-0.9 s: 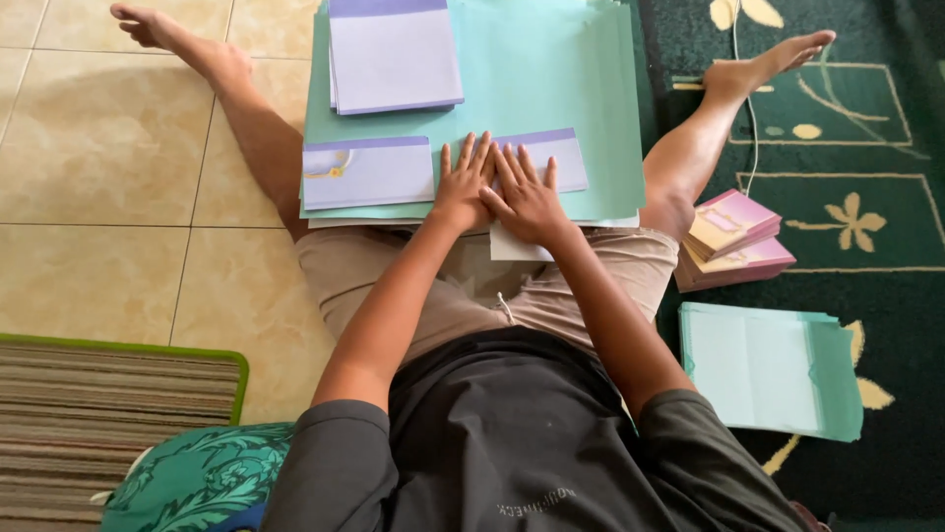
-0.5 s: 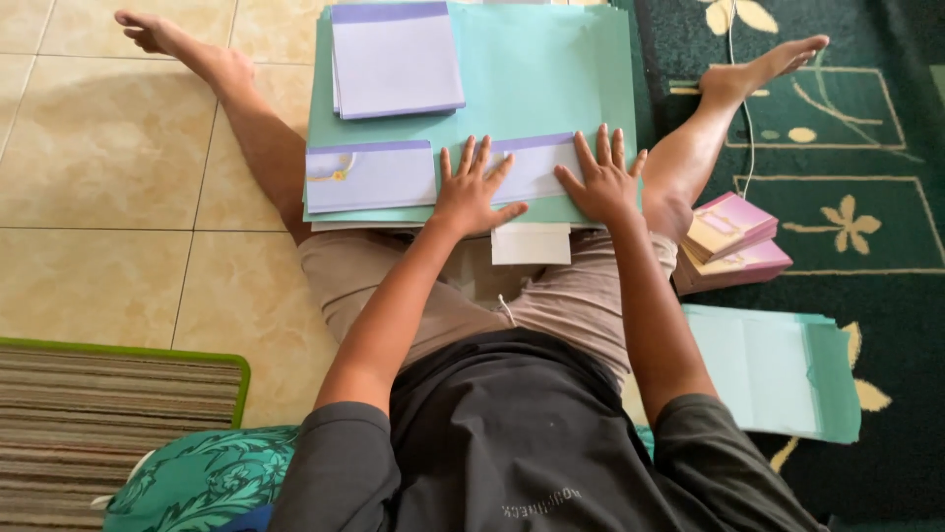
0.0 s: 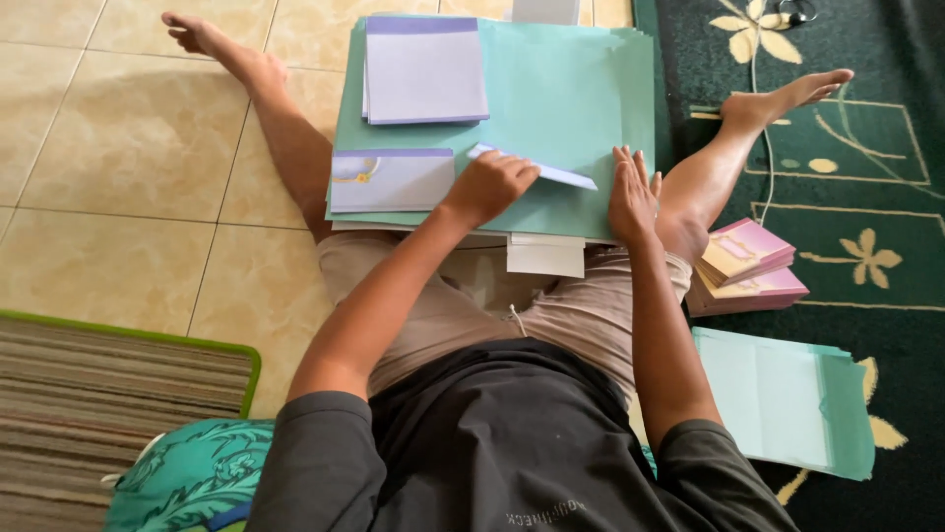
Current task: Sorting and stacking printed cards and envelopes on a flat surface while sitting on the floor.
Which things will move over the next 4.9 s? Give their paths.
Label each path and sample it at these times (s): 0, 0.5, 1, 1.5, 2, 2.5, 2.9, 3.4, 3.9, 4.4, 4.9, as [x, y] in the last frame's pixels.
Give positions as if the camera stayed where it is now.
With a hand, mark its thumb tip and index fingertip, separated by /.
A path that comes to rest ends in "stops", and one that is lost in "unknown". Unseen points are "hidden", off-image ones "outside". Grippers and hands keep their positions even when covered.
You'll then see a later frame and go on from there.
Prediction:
lavender printed card: [533, 167] [408, 178] [396, 177] stops
lavender printed card: [424, 68] [424, 68] [424, 68] [424, 68] [424, 68] [434, 67] [508, 108] [526, 155] [539, 167] stops
left hand: [522, 172]/[533, 169] [394, 200]/[403, 189] [399, 208]/[405, 201] [400, 205]/[402, 200] [456, 125]/[452, 97] [448, 110]/[449, 120] [522, 147]/[527, 145] [533, 165]/[544, 126] [595, 176]/[581, 145] [536, 213]/[518, 174] [536, 210]/[515, 172]
right hand: [625, 165]/[614, 146] [604, 167]/[608, 153] [601, 166]/[608, 153] [598, 167]/[607, 154] [597, 169]/[610, 155] [592, 168]/[606, 154] [578, 175]/[602, 143] [576, 184]/[599, 151] [586, 185]/[586, 176] [554, 181]/[575, 172] [587, 156]/[602, 127]

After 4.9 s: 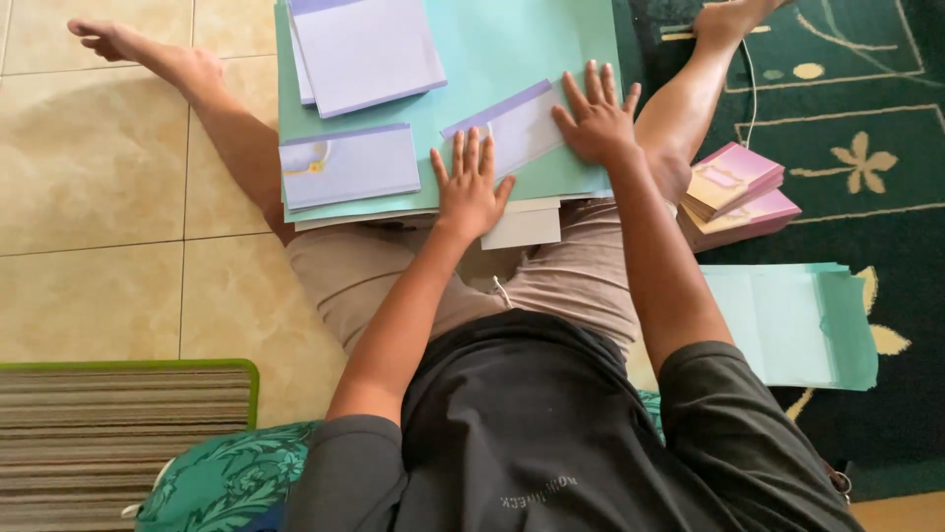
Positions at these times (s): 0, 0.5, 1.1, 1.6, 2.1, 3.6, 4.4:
lavender printed card: [506, 132] [510, 134] [354, 164] stops
lavender printed card: [366, 52] [366, 52] [366, 52] [366, 52] [427, 77] [532, 96] [509, 107]
left hand: [511, 176]/[484, 138] [493, 169]/[500, 164] [331, 213]/[342, 191] [393, 147]/[384, 129] [458, 129]/[454, 109] [530, 65]/[528, 58] [525, 150]/[509, 112]
right hand: [556, 109]/[568, 74] [588, 86]/[589, 68] [585, 90]/[592, 73] [571, 101]/[587, 79] [577, 95]/[585, 75] [568, 109]/[580, 78] [558, 121]/[554, 96]

